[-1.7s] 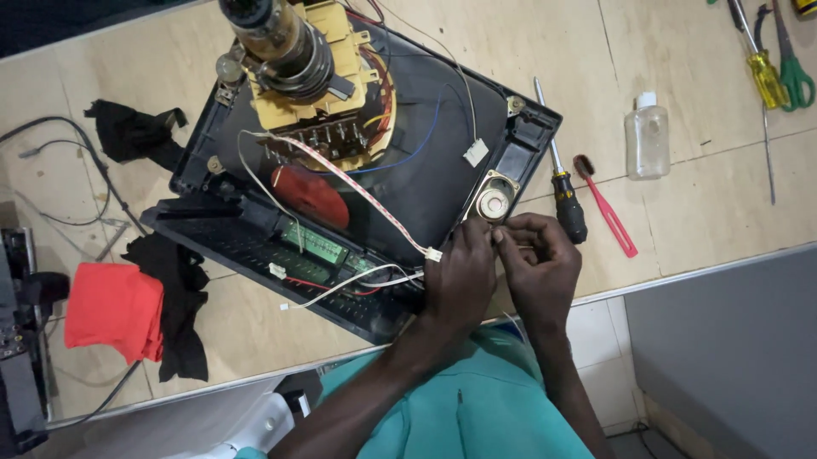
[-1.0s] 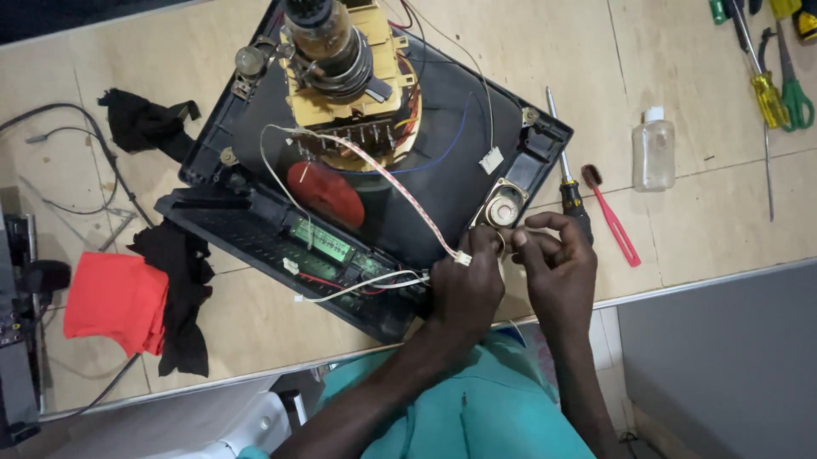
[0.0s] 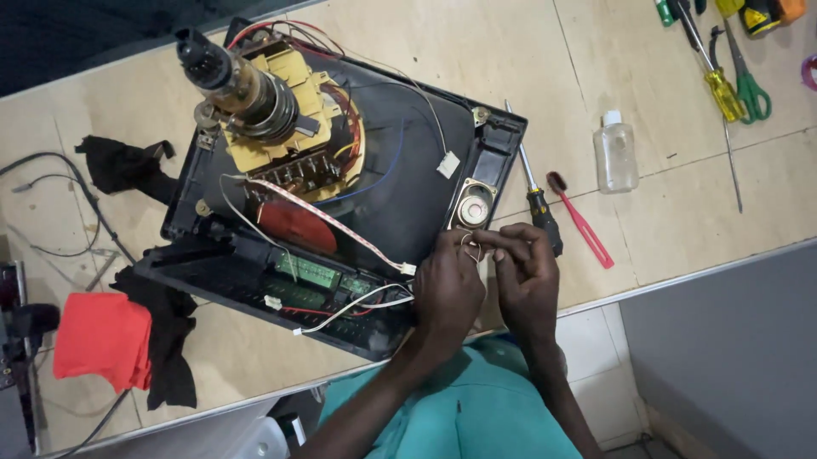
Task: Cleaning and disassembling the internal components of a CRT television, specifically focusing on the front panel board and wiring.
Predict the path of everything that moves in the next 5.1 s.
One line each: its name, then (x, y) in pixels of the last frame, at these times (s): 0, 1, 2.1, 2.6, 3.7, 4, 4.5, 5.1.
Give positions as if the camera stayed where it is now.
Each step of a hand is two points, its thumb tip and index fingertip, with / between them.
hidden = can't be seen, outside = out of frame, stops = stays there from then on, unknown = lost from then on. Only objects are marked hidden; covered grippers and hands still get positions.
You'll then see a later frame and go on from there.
left hand: (464, 252)/(468, 244) (474, 245)/(464, 238) (469, 250)/(467, 255) (474, 256)/(476, 250) (472, 255)/(463, 255) (471, 252)/(462, 260) (482, 247)/(465, 258) (466, 246)/(456, 256)
right hand: (499, 250)/(504, 231) (478, 240)/(479, 235) (491, 236)/(490, 229) (470, 248)/(472, 239) (481, 246)/(475, 242) (477, 241)/(483, 236) (480, 251)/(472, 242) (472, 253)/(477, 242)

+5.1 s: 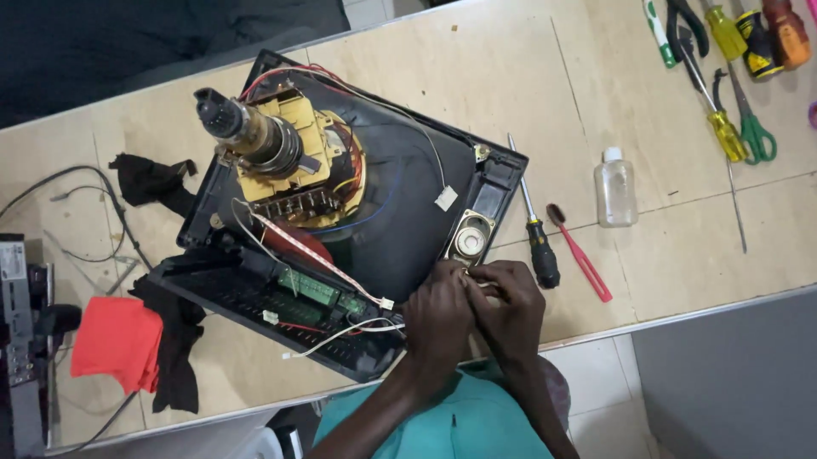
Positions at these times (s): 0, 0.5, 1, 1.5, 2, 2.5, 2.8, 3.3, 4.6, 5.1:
thin speaker wire with small white plug: (398, 324) (395, 325) (395, 325) (399, 323) (399, 325) (398, 327) (398, 328) (419, 354) (452, 342) (450, 333)
left hand: (463, 270)/(453, 279) (460, 277)/(462, 274) (461, 276)/(457, 277) (466, 279)/(454, 280) (462, 278)/(452, 284) (471, 286)/(459, 288) (492, 339)/(473, 303) (468, 396)/(472, 364) (431, 260)/(455, 254) (474, 259)/(468, 256)
right hand: (468, 278)/(472, 267) (472, 279)/(473, 276) (471, 281)/(478, 278) (469, 278)/(471, 271) (474, 275)/(473, 272) (470, 277)/(467, 276) (459, 269)/(460, 288) (464, 268)/(474, 261) stops

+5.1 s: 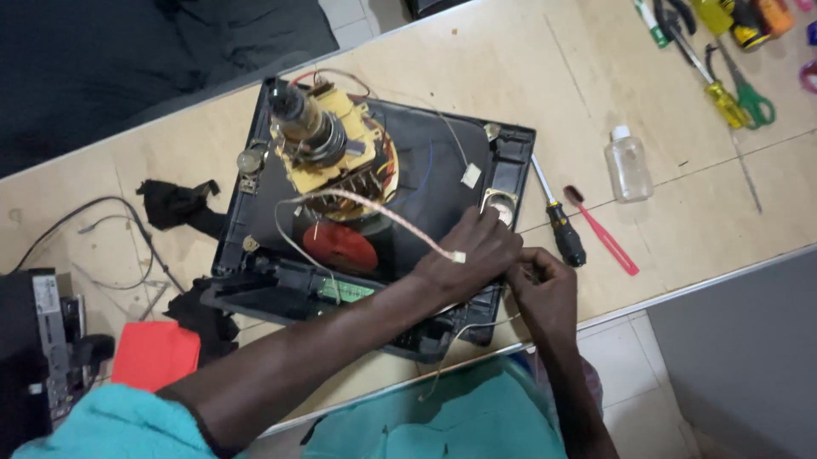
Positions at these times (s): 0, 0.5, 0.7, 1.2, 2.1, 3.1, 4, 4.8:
thin speaker wire with small white plug: (492, 324) (491, 324) (492, 322) (491, 325) (503, 304) (511, 297) stops
left hand: (508, 248)/(501, 246) (500, 247)/(495, 237) (488, 249)/(491, 241) (499, 245)/(497, 237) (505, 292)/(526, 285) (503, 295)/(511, 262) (511, 300)/(517, 278) (506, 305)/(512, 276)
right hand: (506, 261)/(506, 256) (505, 256)/(506, 256) (504, 254)/(506, 255) (505, 257)/(507, 257) (504, 271)/(505, 272) (511, 270)/(524, 262) (509, 254)/(500, 260) (509, 248)/(508, 248)

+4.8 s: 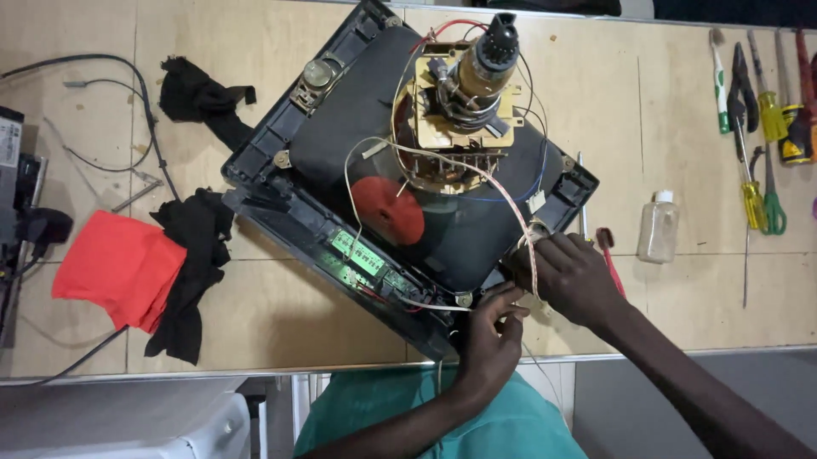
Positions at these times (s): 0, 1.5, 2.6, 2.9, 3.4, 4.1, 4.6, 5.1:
thin speaker wire with small white plug: (521, 309) (518, 308) (508, 299) (519, 301) (516, 299) (515, 295) (451, 300) (454, 298)
left hand: (513, 315)/(526, 290) (523, 310)/(535, 295) (541, 307)/(518, 264) (541, 317)/(544, 302) (534, 315)/(531, 266) (536, 318)/(526, 271) (550, 310)/(537, 282) (536, 315)/(511, 268)
right hand: (535, 262)/(535, 262) (539, 266)/(525, 268) (514, 267)/(537, 268) (516, 269)/(533, 270) (525, 266)/(525, 257) (521, 269)/(521, 251) (519, 278)/(525, 249) (546, 250)/(545, 249)

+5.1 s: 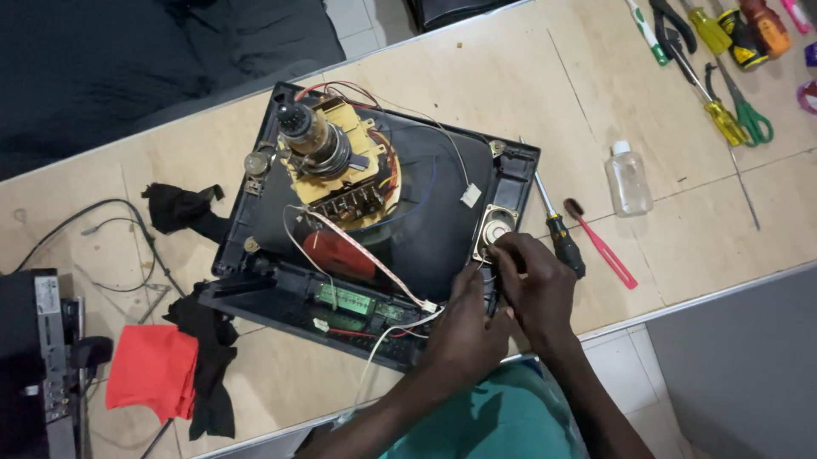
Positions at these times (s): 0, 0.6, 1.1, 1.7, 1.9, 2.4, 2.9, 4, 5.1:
thin speaker wire with small white plug: (428, 319) (425, 320) (427, 321) (424, 322) (426, 322) (425, 322) (424, 322) (474, 340) (363, 399)
white cable with wide white connector: (411, 331) (411, 331) (411, 331) (411, 331) (411, 331) (411, 331) (411, 331) (432, 313) (206, 357)
left hand: (508, 312)/(480, 272) (504, 310)/(493, 265) (509, 313)/(495, 276) (509, 312)/(481, 268) (511, 313)/(487, 270) (510, 312)/(483, 269) (509, 315)/(492, 292) (399, 367)/(402, 356) outside/(325, 385)
right hand: (498, 247)/(496, 247) (490, 263)/(485, 249) (487, 266)/(481, 257) (489, 271)/(485, 248) (488, 282)/(484, 262) (487, 271)/(491, 267) (490, 281)/(487, 276) (516, 303)/(507, 291) (411, 388)/(407, 367)

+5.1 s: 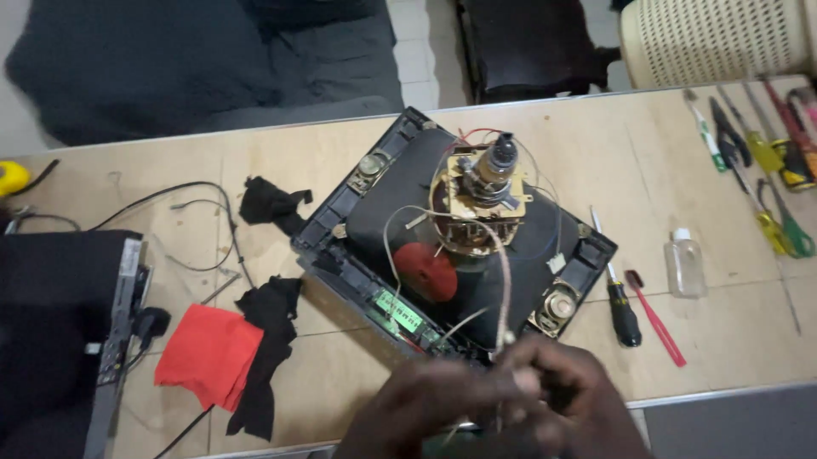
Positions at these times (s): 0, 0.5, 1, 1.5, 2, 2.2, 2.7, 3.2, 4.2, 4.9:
thin speaker wire with small white plug: (500, 405) (505, 397) (531, 397) (637, 305) (591, 247) (588, 233) (600, 238) (610, 236) (574, 225) (553, 223)
white cable with wide white connector: (462, 326) (307, 327) (295, 283) (350, 271) (438, 200) (409, 204) (428, 211) (435, 227) (486, 230) (465, 250)
left hand: (510, 441)/(530, 375) (289, 318)/(311, 300) (272, 264)/(284, 245) (321, 234)/(350, 233) (422, 128)/(438, 113) (377, 111)/(385, 94) (421, 103)/(438, 91) (476, 145)/(471, 122) (526, 167)/(502, 147) (517, 175)/(499, 153)
right hand: (512, 411)/(508, 390) (524, 420)/(536, 410) (530, 394)/(522, 385) (654, 262)/(639, 294) (596, 205)/(574, 256) (587, 211)/(575, 227) (593, 219)/(575, 226) (599, 219)/(574, 214) (543, 206)/(542, 204) (536, 213)/(532, 206)

